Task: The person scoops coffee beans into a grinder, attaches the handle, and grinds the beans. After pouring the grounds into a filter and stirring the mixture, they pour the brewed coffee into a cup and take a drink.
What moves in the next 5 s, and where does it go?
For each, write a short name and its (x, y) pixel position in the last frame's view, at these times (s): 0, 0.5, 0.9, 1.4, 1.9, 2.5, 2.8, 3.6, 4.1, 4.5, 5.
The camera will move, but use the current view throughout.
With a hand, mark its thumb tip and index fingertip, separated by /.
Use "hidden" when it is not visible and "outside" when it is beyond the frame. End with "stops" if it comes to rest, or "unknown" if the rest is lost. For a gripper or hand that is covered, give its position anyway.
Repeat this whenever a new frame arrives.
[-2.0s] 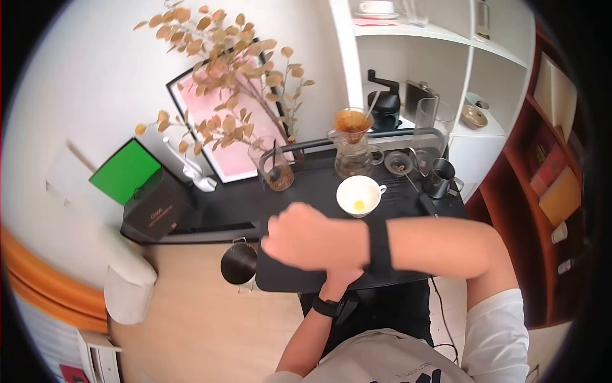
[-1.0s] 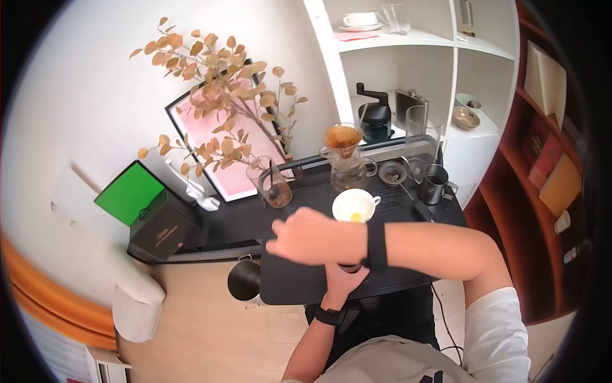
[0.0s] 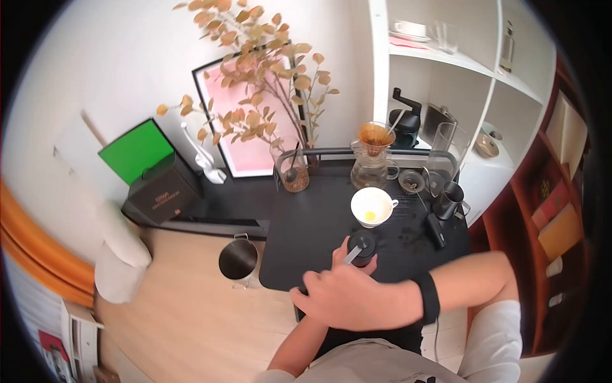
black hand-crank coffee grinder: (361, 247) (365, 250) (365, 249) (360, 262) (374, 245) (363, 241) (363, 251) (363, 242) (362, 247) (360, 249) (358, 257)
right hand: (321, 301)/(314, 289) (365, 193)/(372, 186) (414, 290)/(422, 275) (297, 269)/(294, 255) (421, 233)/(420, 224) (310, 305)/(310, 287) (343, 202)/(338, 189) (305, 295)/(303, 279) (370, 196)/(373, 186) (381, 324)/(384, 305) (306, 228)/(308, 223)

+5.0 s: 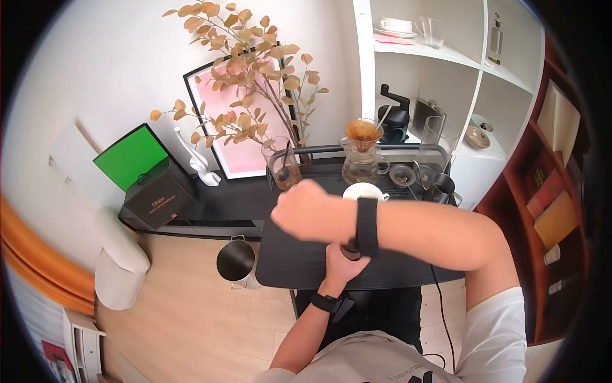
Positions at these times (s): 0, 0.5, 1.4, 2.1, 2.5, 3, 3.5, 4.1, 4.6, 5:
black hand-crank coffee grinder: (351, 251) (355, 241) (359, 241) (356, 229) (356, 242) (351, 240) (352, 241) (353, 242) (348, 255) (354, 241)
right hand: (299, 223)/(300, 219) (409, 283)/(412, 269) (392, 202)/(395, 192) (286, 260)/(290, 246) (374, 197)/(377, 184) (395, 296)/(402, 288) (289, 245)/(291, 243) (417, 277)/(415, 263) (299, 224)/(298, 215) (400, 207)/(404, 200)

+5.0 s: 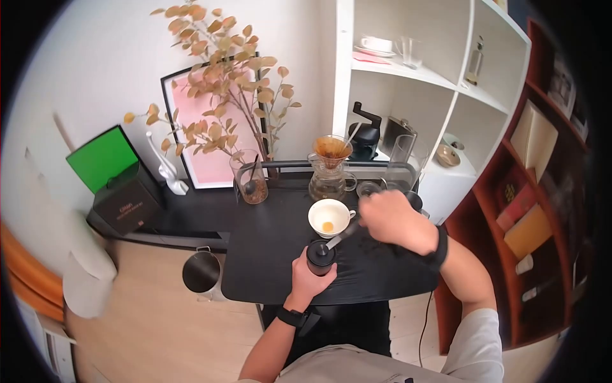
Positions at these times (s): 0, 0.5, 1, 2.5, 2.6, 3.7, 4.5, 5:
black hand-crank coffee grinder: (320, 257) (318, 259) (316, 260) (321, 260) (322, 259) (318, 262) (322, 318) (316, 295)
small translucent coffee grounds jar: hidden hidden hidden hidden hidden hidden (334, 344) (334, 316)
left hand: (333, 264)/(322, 253) (330, 271)/(323, 262) (330, 263)/(326, 261) (336, 266)/(327, 254) (336, 266)/(326, 254) (335, 270)/(329, 260) (339, 333)/(339, 302) (341, 299)/(327, 271)
right hand: (367, 225)/(371, 217) (287, 305)/(283, 298) (347, 215)/(350, 207) (383, 297)/(394, 275) (368, 331)/(369, 302) (340, 304)/(351, 245) (335, 368)/(314, 352) (312, 326)/(319, 299)

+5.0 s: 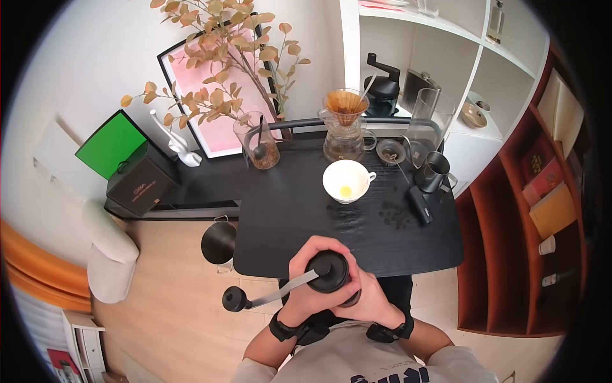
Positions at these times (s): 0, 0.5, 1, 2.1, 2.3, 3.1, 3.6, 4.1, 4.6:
black hand-crank coffee grinder: (329, 274) (322, 250) (321, 235) (313, 251) (312, 248) (321, 241) (327, 233) (288, 215) (280, 165)
small translucent coffee grounds jar: (349, 298) (345, 269) (348, 252) (341, 261) (343, 258) (351, 255) stops
left hand: (356, 281)/(340, 248) (339, 271)/(323, 222) (353, 248)/(308, 209) (344, 261)/(301, 224) (338, 251)/(297, 225) (349, 253)/(310, 211) (329, 234)/(316, 200) (249, 200)/(277, 185) (266, 151)/(269, 147)
right hand: (325, 306)/(334, 275) (316, 278)/(339, 248) (318, 257)/(347, 229) (316, 272)/(343, 235) (317, 267)/(347, 235) (322, 266)/(353, 238) (322, 263)/(355, 235) (323, 267)/(353, 238) (330, 270)/(352, 238)

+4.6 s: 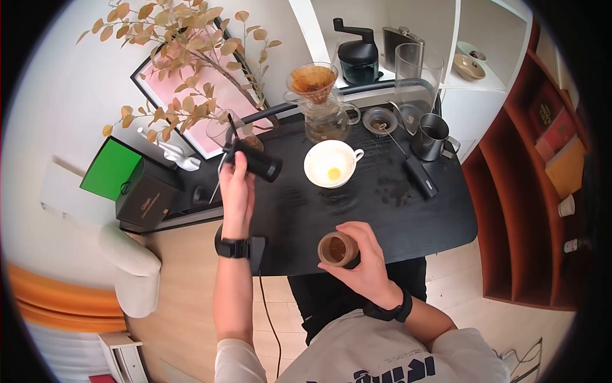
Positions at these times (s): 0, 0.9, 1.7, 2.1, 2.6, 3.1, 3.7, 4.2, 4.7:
black hand-crank coffee grinder: (254, 162) (262, 141) (266, 144) stops
small translucent coffee grounds jar: (338, 250) (349, 245) (349, 241) (338, 241) (341, 241) (343, 232) (340, 205) (326, 194) (281, 135)
left hand: (237, 150)/(243, 144) (275, 141)/(263, 133) (341, 260)/(340, 216) (359, 259)/(337, 222) (358, 249)/(322, 230) (355, 247)/(342, 213) (342, 215)/(325, 185) (340, 218)/(312, 173) (299, 155)/(268, 121)
right hand: (322, 265)/(338, 230) (331, 263)/(345, 223) (342, 267)/(352, 198) (343, 268)/(346, 197) (332, 262)/(340, 216) (342, 254)/(343, 202) (353, 220)/(329, 184) (335, 214)/(325, 163) (349, 186)/(346, 145)

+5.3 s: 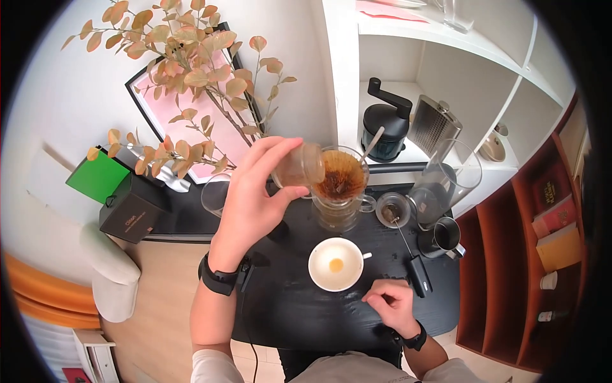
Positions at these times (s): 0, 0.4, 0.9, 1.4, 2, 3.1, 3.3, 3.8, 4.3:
small translucent coffee grounds jar: (298, 166) (312, 163) (326, 161) (331, 162) (330, 160) (333, 164) (332, 162) (299, 150) (287, 247)
left hand: (299, 192)/(301, 141) (307, 186)/(321, 141) (312, 185)/(337, 140) (311, 184)/(340, 143) (312, 181)/(340, 143) (312, 181)/(340, 144) (312, 182)/(340, 146) (299, 177)/(299, 127) (305, 273)/(281, 221)
right hand: (365, 297)/(366, 300) (362, 302)/(367, 304) (359, 300)/(367, 304) (358, 300)/(365, 304) (358, 302)/(365, 304) (363, 301)/(368, 303) (363, 301)/(368, 303) (362, 301)/(367, 304) (361, 318)/(367, 322)

